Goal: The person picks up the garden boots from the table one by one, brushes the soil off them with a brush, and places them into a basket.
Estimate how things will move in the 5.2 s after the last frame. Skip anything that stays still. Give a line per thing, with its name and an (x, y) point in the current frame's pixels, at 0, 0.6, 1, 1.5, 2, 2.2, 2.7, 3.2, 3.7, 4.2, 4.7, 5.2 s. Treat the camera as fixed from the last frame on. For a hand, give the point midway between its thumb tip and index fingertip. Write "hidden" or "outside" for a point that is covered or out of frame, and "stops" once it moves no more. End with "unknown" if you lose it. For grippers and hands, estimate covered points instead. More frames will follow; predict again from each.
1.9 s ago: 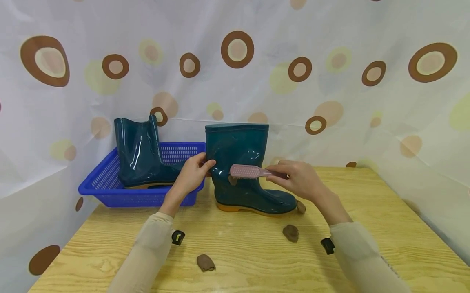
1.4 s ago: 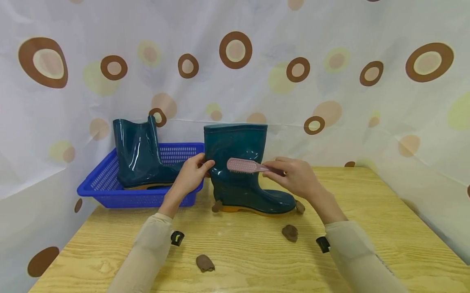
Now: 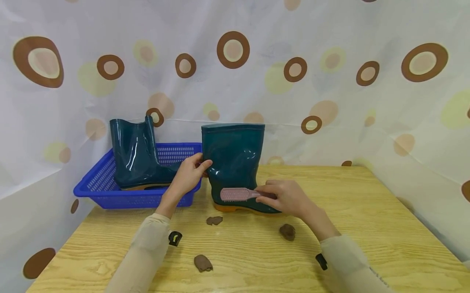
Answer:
pink cleaning brush: (248, 195) (254, 195) (258, 193) (270, 187) (289, 182) (294, 182) (305, 187) (311, 188) (323, 197) (326, 207) (327, 214) (327, 217)
right hand: (260, 195) (266, 196) (271, 195) (284, 191) (299, 187) (302, 186) (309, 189) (317, 190) (325, 198) (329, 206) (331, 212) (331, 216)

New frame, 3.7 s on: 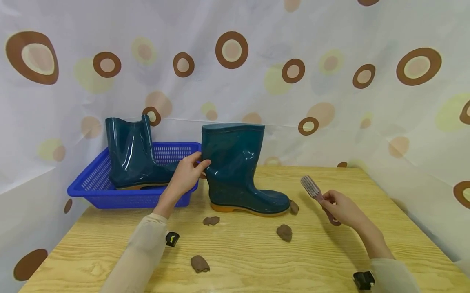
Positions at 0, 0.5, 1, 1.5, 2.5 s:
pink cleaning brush: (319, 198) (322, 208) (323, 215) stops
left hand: (216, 160) (216, 160) (216, 161) (218, 160) (221, 138)
right hand: (321, 199) (325, 206) (327, 213) (327, 217) (327, 218)

